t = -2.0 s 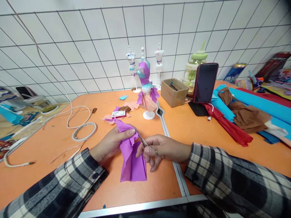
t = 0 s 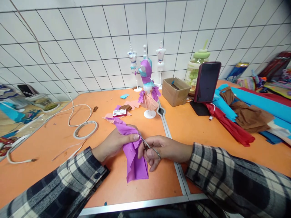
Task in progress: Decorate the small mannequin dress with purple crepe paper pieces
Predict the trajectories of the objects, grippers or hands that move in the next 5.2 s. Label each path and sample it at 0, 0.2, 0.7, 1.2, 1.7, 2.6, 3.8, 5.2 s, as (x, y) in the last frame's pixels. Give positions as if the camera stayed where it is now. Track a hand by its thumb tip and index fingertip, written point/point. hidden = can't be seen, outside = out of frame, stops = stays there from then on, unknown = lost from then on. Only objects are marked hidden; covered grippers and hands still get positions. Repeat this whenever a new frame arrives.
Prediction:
small metal scissors: (148, 146) (148, 146) (148, 147) (147, 148) (148, 147) (147, 147) (146, 149) (154, 133)
purple crepe paper sheet: (134, 153) (134, 155) (135, 157) (134, 159) (133, 156) (132, 156) (133, 159) (133, 153)
left hand: (141, 137)/(137, 139) (139, 134)/(137, 136) (143, 139)/(140, 141) (140, 140)/(138, 140) (140, 137)/(136, 140) (140, 139)/(136, 141) (141, 144)/(137, 145) (137, 130)/(136, 131)
right hand: (144, 154)/(139, 159) (144, 155)/(141, 156) (145, 157)/(140, 158) (144, 159)/(141, 159) (146, 157)/(140, 162) (146, 159)/(142, 162) (141, 162)/(141, 162) (142, 141)/(151, 136)

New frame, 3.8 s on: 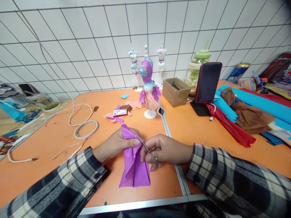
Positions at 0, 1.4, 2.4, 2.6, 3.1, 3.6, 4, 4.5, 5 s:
small metal scissors: (147, 149) (154, 133) (152, 149) (152, 150) (151, 150) (151, 152) (151, 151) (149, 152) (148, 153)
purple crepe paper sheet: (134, 159) (133, 153) (133, 155) (133, 156) (133, 156) (134, 157) (136, 159) stops
left hand: (142, 144)/(138, 145) (137, 130)/(136, 131) (137, 137)/(137, 138) (137, 138)/(136, 138) (138, 138)/(136, 140) (140, 139)/(141, 144) (143, 142)/(143, 144) (142, 141)/(140, 142) (143, 144)/(140, 145)
right hand: (142, 162)/(142, 162) (142, 142)/(151, 137) (148, 158)/(151, 169) (148, 163)/(150, 170) (146, 166)/(151, 168) (147, 168)/(151, 170) (149, 169)/(138, 166) (146, 172)/(143, 164) (146, 172)/(146, 167)

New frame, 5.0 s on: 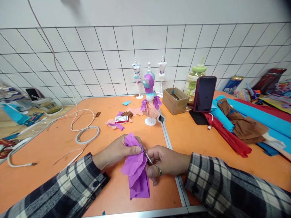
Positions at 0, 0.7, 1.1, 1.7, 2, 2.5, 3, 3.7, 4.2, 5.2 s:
small metal scissors: (149, 159) (149, 160) (149, 159) (149, 157) (148, 157) (148, 157) (149, 157) (148, 152) (147, 152) (131, 183)
purple crepe paper sheet: (136, 168) (136, 166) (135, 168) (136, 168) (135, 166) (136, 168) (135, 169) (133, 164) (131, 162) (119, 147)
left hand: (144, 151)/(141, 152) (144, 156)/(141, 156) (144, 155)/(144, 154) (143, 145)/(140, 149) (144, 147)/(140, 151) (145, 150)/(141, 153) (146, 154)/(142, 155) (139, 136)/(143, 143) (144, 142)/(139, 148) unknown
right hand: (147, 178)/(147, 174) (147, 177)/(146, 177) (146, 175)/(148, 174) (146, 173)/(140, 171) (148, 175)/(142, 172) (147, 175)/(144, 173) (148, 172)/(145, 177) (143, 162)/(142, 166) (146, 165)/(144, 171) (132, 193)/(124, 178)

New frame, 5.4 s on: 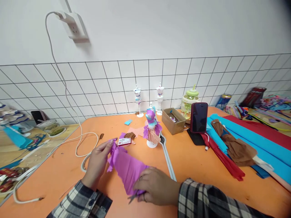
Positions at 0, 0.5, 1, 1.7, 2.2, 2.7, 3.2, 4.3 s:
small metal scissors: (135, 195) (135, 185) (135, 176) (160, 158) (158, 163) (152, 179) (152, 177) (152, 180)
purple crepe paper sheet: (130, 171) (126, 140) (132, 150) stops
small purple crepe paper piece: (112, 157) (88, 152) (119, 145) (144, 163) (135, 151) (144, 158) stops
left hand: (116, 142)/(119, 144) (97, 139)/(99, 137) (114, 142)/(115, 140) (137, 156)/(136, 154) (135, 154)/(135, 154) (143, 166)/(140, 152) (142, 162)/(141, 161) (145, 166)/(141, 171)
right hand: (137, 204)/(134, 191) (119, 156)/(119, 144) (129, 185)/(130, 172) (150, 161)/(153, 161) (149, 166)/(151, 169) (145, 189)/(146, 190) (145, 190)/(149, 193) (145, 193)/(148, 193)

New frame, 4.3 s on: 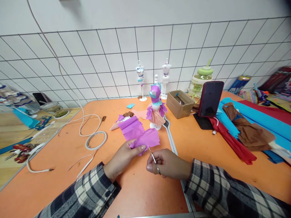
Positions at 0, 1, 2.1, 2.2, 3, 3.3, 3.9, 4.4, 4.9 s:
small metal scissors: (154, 159) (153, 156) (153, 158) (153, 158) (153, 158) (153, 158) (155, 153) (155, 159) (153, 159)
small purple crepe paper piece: (146, 140) (147, 139) (147, 143) (148, 142) (147, 143) (147, 143) (140, 133) (146, 140) (149, 145)
left hand: (147, 146)/(143, 151) (147, 145)/(143, 148) (146, 143)/(142, 151) (147, 144)/(144, 150) (146, 144)/(145, 148) (146, 143)/(144, 148) (140, 138)/(137, 141) (146, 143)/(144, 147) (149, 148)/(150, 152)
right hand: (146, 170)/(149, 170) (144, 167)/(151, 169) (144, 167)/(151, 169) (144, 167)/(151, 169) (144, 168)/(151, 171) (144, 166)/(150, 172) (147, 161)/(153, 169) (146, 167)/(151, 176) (144, 167)/(152, 170)

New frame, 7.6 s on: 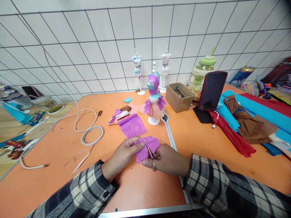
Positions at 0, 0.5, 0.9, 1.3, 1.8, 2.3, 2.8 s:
left hand: (147, 143)/(149, 147) (148, 142)/(150, 147) (147, 141)/(147, 148) (147, 143)/(149, 149) (146, 143)/(146, 151) (146, 144)/(145, 154) (145, 144)/(143, 153)

